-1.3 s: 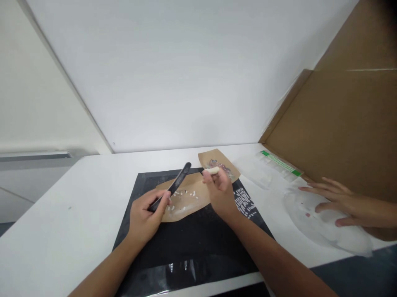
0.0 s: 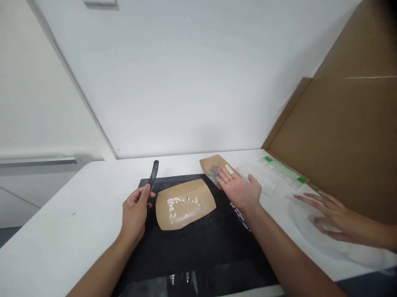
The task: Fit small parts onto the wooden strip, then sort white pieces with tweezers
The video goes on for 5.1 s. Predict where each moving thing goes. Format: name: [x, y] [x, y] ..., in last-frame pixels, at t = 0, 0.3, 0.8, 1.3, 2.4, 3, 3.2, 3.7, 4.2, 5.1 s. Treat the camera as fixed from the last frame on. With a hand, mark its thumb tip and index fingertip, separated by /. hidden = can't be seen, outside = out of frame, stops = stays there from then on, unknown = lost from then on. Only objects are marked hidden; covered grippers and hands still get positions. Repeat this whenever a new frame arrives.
black tweezers: [152, 180] [150, 183] [160, 183] [167, 187] [172, 194] [178, 199] stops
left hand: [152, 185]/[153, 191] [150, 186]/[151, 190] [158, 191]/[158, 196] [163, 196]/[165, 201] [169, 201]/[171, 203] [173, 206]/[177, 204] stops
right hand: [249, 172]/[228, 166] [247, 173]/[228, 166] [237, 166]/[226, 165] [203, 183]/[204, 186] [193, 193]/[203, 198] [197, 189]/[200, 193] [203, 184]/[203, 185] [225, 170]/[224, 170] [220, 174]/[223, 161] [209, 184]/[211, 168]

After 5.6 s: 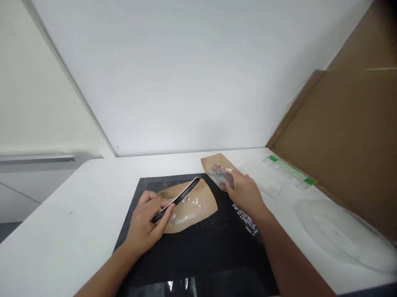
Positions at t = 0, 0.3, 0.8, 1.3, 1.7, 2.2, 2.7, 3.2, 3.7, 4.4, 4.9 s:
black tweezers: [176, 200] [175, 200] [175, 199] [174, 200] [174, 199] [175, 200] [196, 183] [181, 185] [184, 189] [187, 192] [191, 193]
left hand: [171, 207]/[173, 208] [170, 207]/[172, 207] [169, 206]/[172, 207] [170, 206]/[171, 206] [169, 205]/[171, 205] [171, 208]/[173, 207] [191, 191]/[191, 191] [178, 193]/[180, 193] [180, 196]/[183, 196] [184, 198]/[185, 196] [185, 201]/[188, 199]
right hand: [228, 181]/[226, 175] [229, 183]/[229, 179] [230, 177]/[230, 176] [227, 173]/[231, 175] [230, 168]/[233, 169] [226, 171]/[228, 168] [218, 176]/[217, 173] [213, 182]/[214, 179] [207, 186]/[210, 188] [201, 195]/[207, 200] [202, 190]/[207, 196]

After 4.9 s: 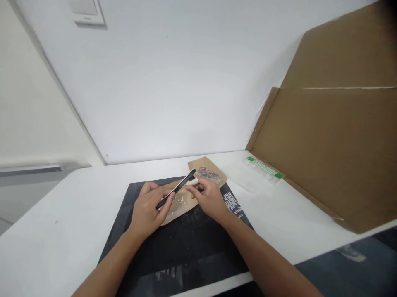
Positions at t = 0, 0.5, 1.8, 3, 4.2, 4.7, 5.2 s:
left hand: [171, 196]/[173, 194] [173, 196]/[175, 196] [173, 196]/[175, 197] [172, 194]/[174, 199] [172, 196]/[173, 203] [173, 196]/[172, 204] [174, 198]/[173, 206]
right hand: [186, 186]/[191, 191] [192, 181]/[193, 185] [189, 184]/[191, 190] [187, 187]/[189, 190] [188, 185]/[192, 190] [192, 182]/[194, 186] [193, 180]/[196, 185]

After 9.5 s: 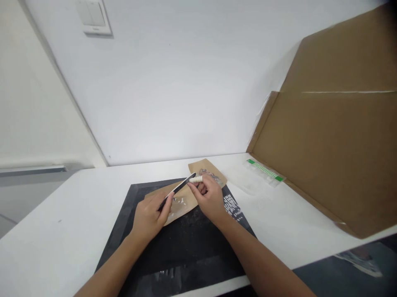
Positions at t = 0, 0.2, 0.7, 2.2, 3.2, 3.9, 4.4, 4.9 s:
right hand: [191, 182]/[195, 189] [190, 182]/[195, 189] [193, 181]/[197, 190] [193, 180]/[200, 190] [184, 192]/[192, 200] [194, 180]/[200, 188] [193, 181]/[200, 191] [183, 191]/[191, 201]

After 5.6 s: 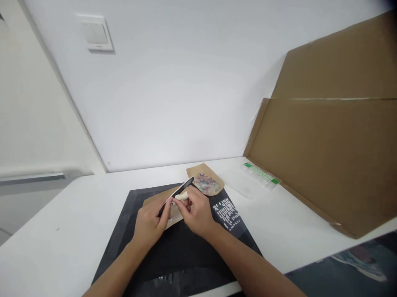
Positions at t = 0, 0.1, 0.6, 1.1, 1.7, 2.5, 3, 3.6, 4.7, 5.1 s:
black tweezers: [176, 194] [175, 195] [174, 194] [174, 193] [175, 195] [176, 195] [177, 195] [178, 195] [152, 180] [162, 186]
left hand: [170, 202]/[169, 214] [171, 202]/[169, 214] [169, 203]/[169, 214] [169, 202]/[169, 213] [170, 203]/[169, 214] [171, 204]/[170, 213] [171, 204]/[171, 213] [172, 204]/[173, 211] [147, 189]/[151, 195] [157, 194]/[157, 206]
right hand: [176, 199]/[185, 207] [181, 193]/[189, 202] [176, 199]/[185, 207] [180, 196]/[189, 205] [183, 194]/[192, 202] [179, 198]/[190, 206] [179, 200]/[190, 207] [179, 199]/[190, 206] [235, 164]/[232, 167] [214, 168]/[214, 173]

